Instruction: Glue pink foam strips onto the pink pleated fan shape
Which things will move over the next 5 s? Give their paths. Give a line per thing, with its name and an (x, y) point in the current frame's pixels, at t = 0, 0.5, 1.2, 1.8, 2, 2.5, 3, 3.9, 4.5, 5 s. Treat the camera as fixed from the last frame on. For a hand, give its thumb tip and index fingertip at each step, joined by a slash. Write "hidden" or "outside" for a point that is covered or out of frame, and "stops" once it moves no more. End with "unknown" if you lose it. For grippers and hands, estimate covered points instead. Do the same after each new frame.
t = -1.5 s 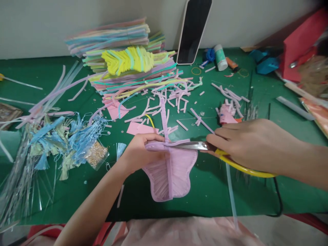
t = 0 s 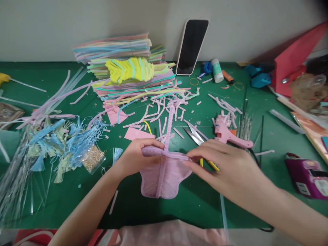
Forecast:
pink pleated fan: (163, 172) (166, 177) (166, 180) (167, 179) (167, 178) (170, 176) (170, 188) (168, 186) (169, 191) (169, 190)
left hand: (166, 158)/(164, 151) (169, 153)/(169, 156) (166, 151)/(168, 158) (166, 150)/(167, 158) (164, 148)/(166, 154) (166, 149)/(172, 150) (170, 158)/(177, 161) (168, 154)/(170, 164) (169, 154)/(166, 166) (169, 158)/(172, 156)
right hand: (191, 160)/(192, 161) (176, 151)/(172, 152) (176, 158)/(172, 159) (170, 152)/(169, 154) (177, 152)/(175, 154) (171, 152)/(170, 153) (173, 164)/(175, 164) (171, 155)/(173, 158) (170, 151)/(177, 157) (179, 168)/(175, 170)

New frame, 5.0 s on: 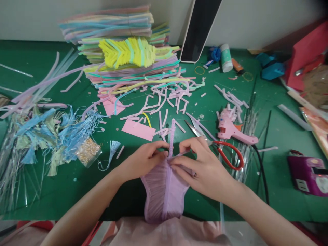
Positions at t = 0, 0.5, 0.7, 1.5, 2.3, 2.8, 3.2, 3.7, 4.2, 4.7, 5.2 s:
pink pleated fan: (168, 186) (168, 186) (169, 187) (170, 186) (165, 180) (164, 181) (165, 183) (166, 186) (165, 188) (163, 174) (166, 177)
scissors with red and yellow handles: (210, 143) (210, 143) (210, 143) (210, 143) (240, 152) (213, 172) (210, 169) (209, 169) (214, 173) (224, 149) (209, 148)
left hand: (169, 153)/(172, 151) (168, 155)/(172, 150) (167, 157)/(174, 151) (173, 169)/(171, 161) (170, 164)/(165, 159) (168, 164)/(165, 160) (172, 165)/(166, 162) (170, 170)/(167, 163) (173, 173)/(168, 166) (167, 159)/(163, 154) (171, 163)/(166, 157)
right hand: (179, 164)/(175, 166) (176, 162)/(173, 163) (177, 164)/(175, 163) (198, 152)/(196, 147) (239, 174)/(242, 155) (215, 172)/(209, 166) (211, 169)/(207, 164) (200, 175)/(212, 168) (213, 167)/(219, 171) (227, 152)/(231, 150) (195, 154)/(193, 140)

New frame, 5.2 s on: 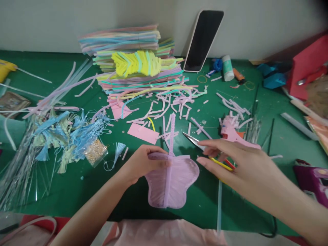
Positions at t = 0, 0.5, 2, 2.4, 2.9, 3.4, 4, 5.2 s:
pink pleated fan: (169, 178) (167, 178) (172, 189) (171, 191) (172, 193) (172, 193) (174, 193) (175, 193)
left hand: (173, 165)/(169, 159) (172, 160)/(170, 158) (173, 175)/(173, 171) (173, 171)/(173, 171) (176, 175)/(173, 172) (175, 173)/(174, 176) (178, 176)/(176, 176) (177, 179)/(177, 174)
right hand: (197, 158)/(195, 144) (179, 161)/(173, 160) (181, 169)/(178, 172) (180, 170)/(177, 173) (185, 164)/(181, 165) (183, 169)/(178, 170) (187, 166)/(181, 168) (196, 171)/(189, 170)

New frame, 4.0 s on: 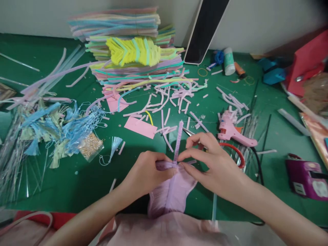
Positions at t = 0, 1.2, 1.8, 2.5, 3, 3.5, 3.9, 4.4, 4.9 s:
pink pleated fan: (171, 187) (173, 187) (175, 194) (176, 192) (175, 189) (173, 179) (173, 181) (173, 181) (173, 183)
left hand: (175, 170)/(173, 171) (175, 173)/(175, 168) (176, 173)/(169, 178) (179, 174)/(178, 174) (177, 171)/(174, 170) (173, 158)/(173, 160) (173, 158)/(171, 162) (171, 159)/(172, 160) (171, 162)/(171, 161)
right hand: (185, 161)/(179, 162) (194, 165)/(187, 164) (178, 169)/(182, 170) (183, 163)/(190, 167) (181, 153)/(183, 157) (187, 163)/(182, 163) (184, 161)/(183, 164) (183, 159)/(182, 161) (182, 166)/(180, 169)

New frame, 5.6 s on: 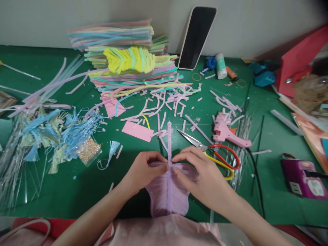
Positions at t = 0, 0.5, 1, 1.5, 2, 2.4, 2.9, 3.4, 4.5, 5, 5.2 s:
pink pleated fan: (170, 187) (171, 189) (169, 188) (169, 186) (169, 188) (175, 146) (174, 110) (171, 124) (153, 93) (149, 88) (150, 87)
left hand: (169, 166)/(168, 167) (171, 170)/(171, 168) (169, 167)/(168, 167) (169, 162)/(169, 166) (171, 168)/(169, 167) (154, 134)/(157, 138) (143, 134)/(147, 130) (125, 133)/(145, 128) (158, 124)/(155, 122) unknown
right hand: (178, 166)/(175, 162) (175, 166)/(173, 167) (174, 167)/(173, 161) (177, 164)/(174, 165) (172, 165)/(172, 163) (181, 145)/(184, 132) (217, 118)/(198, 112) (177, 148)/(174, 132) (182, 141)/(184, 145) (174, 137)/(172, 131) (172, 141)/(170, 130)

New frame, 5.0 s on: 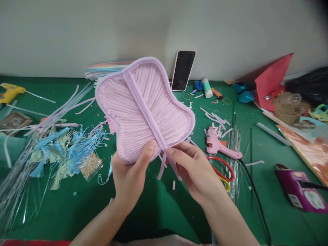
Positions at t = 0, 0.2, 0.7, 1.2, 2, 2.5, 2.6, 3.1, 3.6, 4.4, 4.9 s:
pink pleated fan: (145, 113) (145, 113) (150, 114) (151, 115) (148, 111) (150, 115) (151, 115) (156, 114) (156, 118) (139, 130) (154, 170)
right hand: (165, 151)/(164, 146) (163, 154)/(162, 145) (163, 152)/(164, 151) (161, 152)/(165, 149) (160, 159)/(160, 145) (159, 162)/(162, 149) (160, 158)/(162, 149) (166, 149)/(168, 147) (167, 150)/(165, 151) (178, 151)/(177, 143) (184, 146)/(182, 155)

